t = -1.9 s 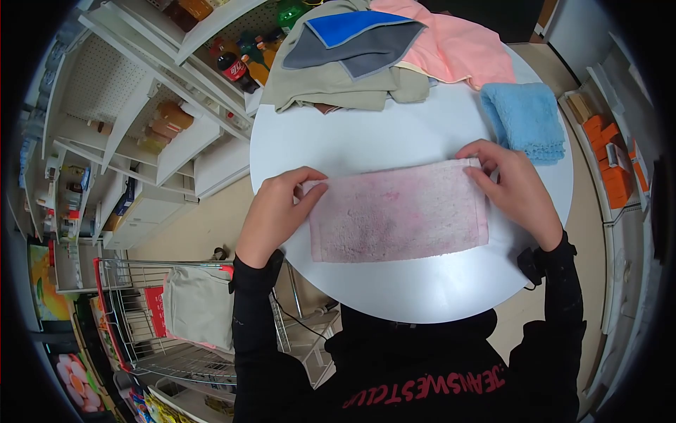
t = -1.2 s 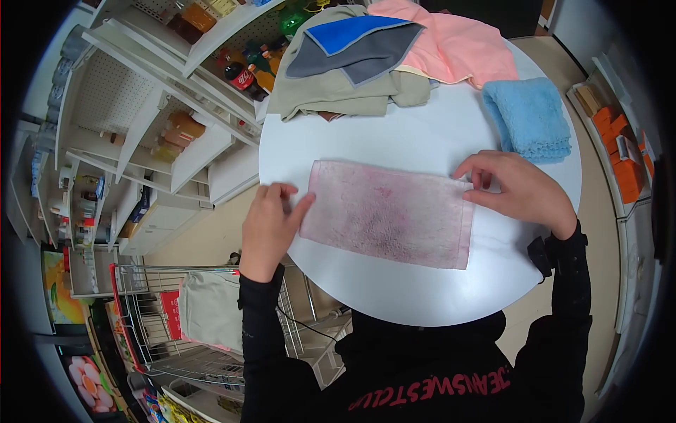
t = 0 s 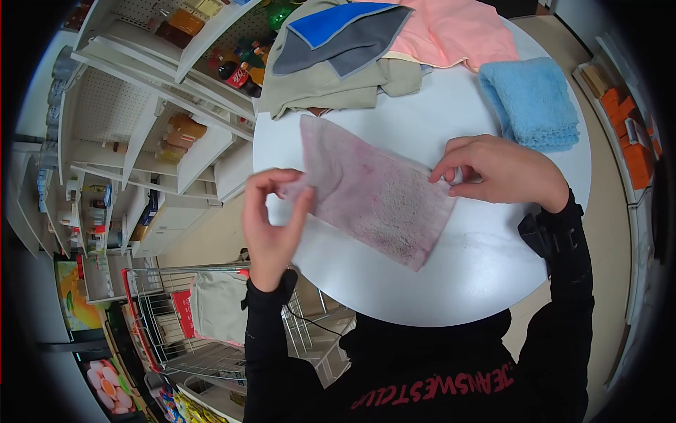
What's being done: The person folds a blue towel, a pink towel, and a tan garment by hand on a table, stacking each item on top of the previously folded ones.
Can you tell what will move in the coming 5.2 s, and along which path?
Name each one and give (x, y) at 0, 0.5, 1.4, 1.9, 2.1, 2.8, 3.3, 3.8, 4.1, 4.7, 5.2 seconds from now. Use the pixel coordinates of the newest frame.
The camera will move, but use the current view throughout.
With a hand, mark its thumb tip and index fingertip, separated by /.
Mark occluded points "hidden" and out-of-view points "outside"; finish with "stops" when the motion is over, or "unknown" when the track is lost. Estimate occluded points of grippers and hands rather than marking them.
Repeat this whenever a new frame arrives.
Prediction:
small pale pink towel: (370, 192) (400, 202) (403, 203) (413, 221) (414, 211) (538, 87) (534, 90) (537, 96) stops
blue and gray cloth: (343, 36) (343, 36) (343, 36) (343, 36) (343, 36) (343, 36) (343, 36) (343, 36) (338, 34) (334, 24) (380, 81)
left hand: (312, 195)/(295, 178) (373, 249)/(387, 231) (397, 275)/(414, 258) (379, 248)/(381, 195) (384, 234)/(373, 170) (526, 122)/(495, 73) outside (258, 2)/outside (332, 55)/(337, 41) (335, 44)/(337, 33) outside
right hand: (457, 192)/(441, 180) (460, 187)/(447, 177) (447, 188)/(433, 165) (436, 186)/(421, 136) (444, 202)/(419, 161) (563, 68)/(562, 45) (560, 87)/(557, 51) (511, 103)/(497, 67) (492, 81)/(464, 39) (409, 103)/(385, 58) (414, 85)/(415, 53)

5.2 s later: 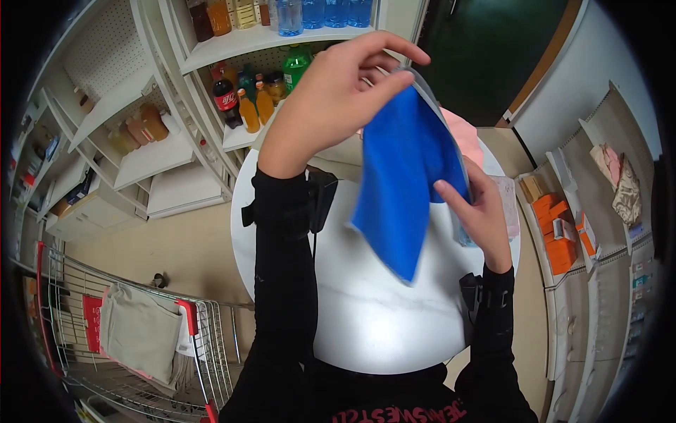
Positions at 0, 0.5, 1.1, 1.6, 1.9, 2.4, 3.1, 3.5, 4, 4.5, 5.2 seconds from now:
blue and gray cloth: (407, 174) (362, 209) (350, 261) (359, 251) (357, 251) (350, 251) (362, 250) (370, 250) (368, 250) (370, 250) (366, 258)
left hand: (407, 84)/(420, 69) (272, 207)/(286, 183) (282, 258)/(291, 244) (305, 257)/(310, 225) (321, 285)/(327, 247) (296, 272)/(280, 262) (335, 276)/(349, 242) (360, 279)/(380, 245) (350, 282)/(372, 258) (361, 291)/(382, 259) (347, 295)/(357, 251)
right hand: (435, 188)/(438, 164) (454, 237)/(455, 225) (414, 252)/(420, 249) (410, 236)/(419, 235) (406, 247)/(418, 244) (400, 261)/(407, 256) (401, 255)/(395, 254) (403, 250)/(395, 245) (395, 239)/(391, 216) (392, 237)/(386, 212) (388, 247)/(386, 226)

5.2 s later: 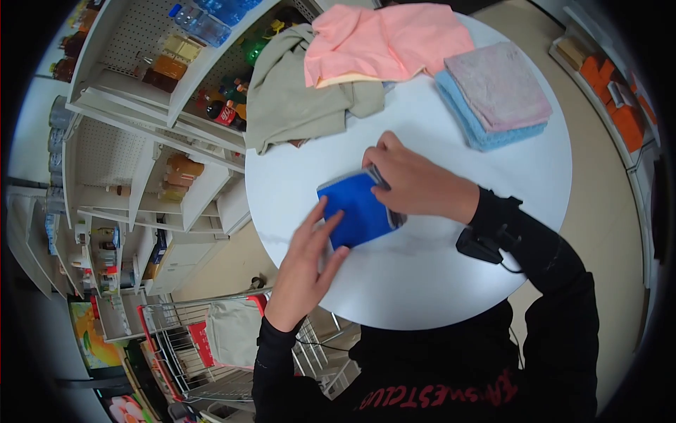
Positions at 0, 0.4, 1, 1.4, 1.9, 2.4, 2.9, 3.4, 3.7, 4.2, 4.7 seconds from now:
blue and gray cloth: (359, 208) (359, 208) (331, 91) (506, 77) (512, 84) (519, 89) stops
large pink and cream cloth: (386, 43) (386, 43) (386, 43) (386, 43) (386, 43) (386, 43) (389, 39) (335, 29) (268, 101) (176, 125) (158, 219)
left hand: (348, 254)/(339, 207) (332, 221)/(323, 199) (282, 71)/(292, 65) (485, 48)/(467, 56) (503, 74)/(478, 67) (504, 106)/(508, 83) (371, 82)/(360, 62) (219, 8)/(219, 11) (125, 100)/(110, 90) (29, 243)/(21, 228) unknown
right hand: (382, 187)/(371, 165) (377, 191)/(360, 164) (393, 101)/(382, 89) (382, 135)/(367, 129) (385, 126)/(369, 129) (393, 124)/(375, 123) (389, 131)/(372, 128) (379, 124)/(375, 106) (352, 135)/(369, 47) unknown

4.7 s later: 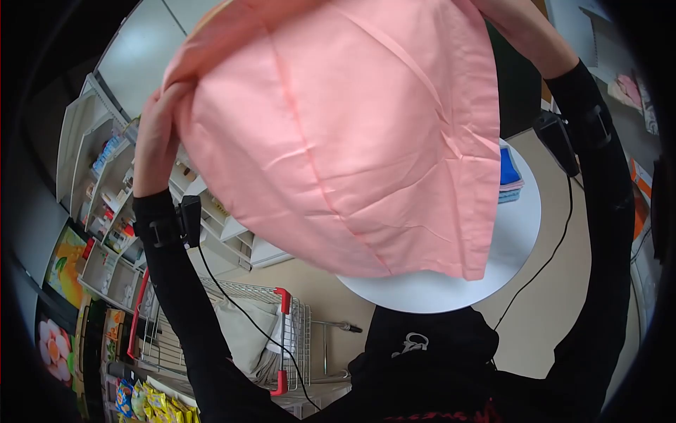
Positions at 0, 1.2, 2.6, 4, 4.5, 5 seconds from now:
large pink and cream cloth: (349, 143) (405, 135) (354, 164) (383, 229) (373, 214) (387, 218)
left hand: (180, 81)/(191, 72) (313, 107)/(307, 95) (187, 178)/(191, 166) (381, 323)/(386, 283) (365, 234)/(350, 215) (335, 251)/(340, 233)
right hand: outside outside/(359, 14) outside (432, 288)/(407, 273) (415, 225)/(397, 214) (466, 221)/(447, 220)

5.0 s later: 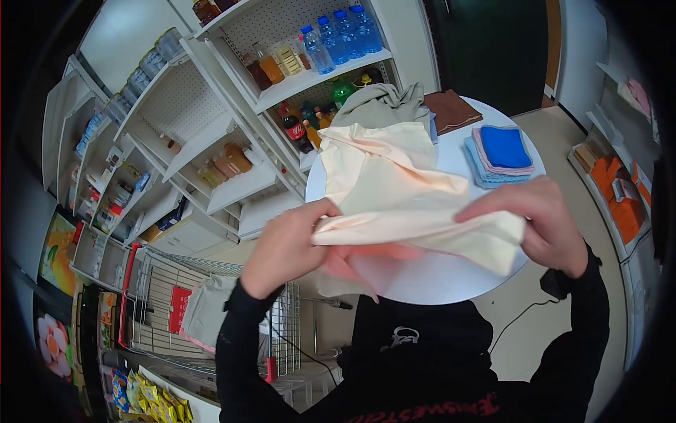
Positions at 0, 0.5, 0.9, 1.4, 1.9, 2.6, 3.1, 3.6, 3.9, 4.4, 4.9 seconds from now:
large pink and cream cloth: (396, 206) (361, 123) outside (395, 242) (393, 249) (387, 230) (393, 235) (394, 233) (369, 179) (322, 97) (384, 223)
left hand: (327, 239)/(333, 217) (225, 116)/(231, 109) unknown
right hand: (496, 219)/(473, 216) (492, 46)/(478, 36) unknown

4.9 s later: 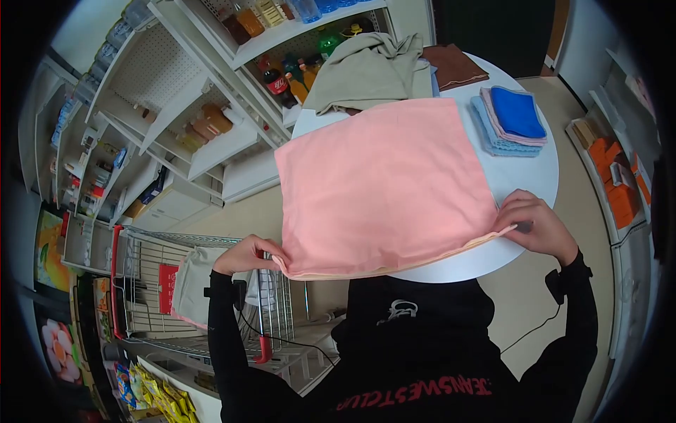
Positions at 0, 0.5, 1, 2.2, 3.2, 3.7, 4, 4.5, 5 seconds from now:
large pink and cream cloth: (382, 190) (393, 190) (394, 196) (404, 194) (451, 197) (450, 192) (458, 178) (461, 187) (440, 199)
left hand: (277, 269)/(285, 260) (296, 225)/(306, 214) (268, 221)/(277, 215) (288, 257)/(301, 250) (418, 183)/(439, 159) (387, 106)/(399, 96) (350, 65)/(359, 57) (386, 43)/(397, 43) (418, 120)/(411, 107)
right hand: (505, 241)/(500, 233) (502, 254)/(496, 245) (503, 256)/(500, 248) (510, 258)/(508, 255) (495, 196)/(482, 176) (495, 208)/(483, 186) (493, 231)/(490, 231) (493, 248)/(489, 259) (504, 227)/(497, 206)

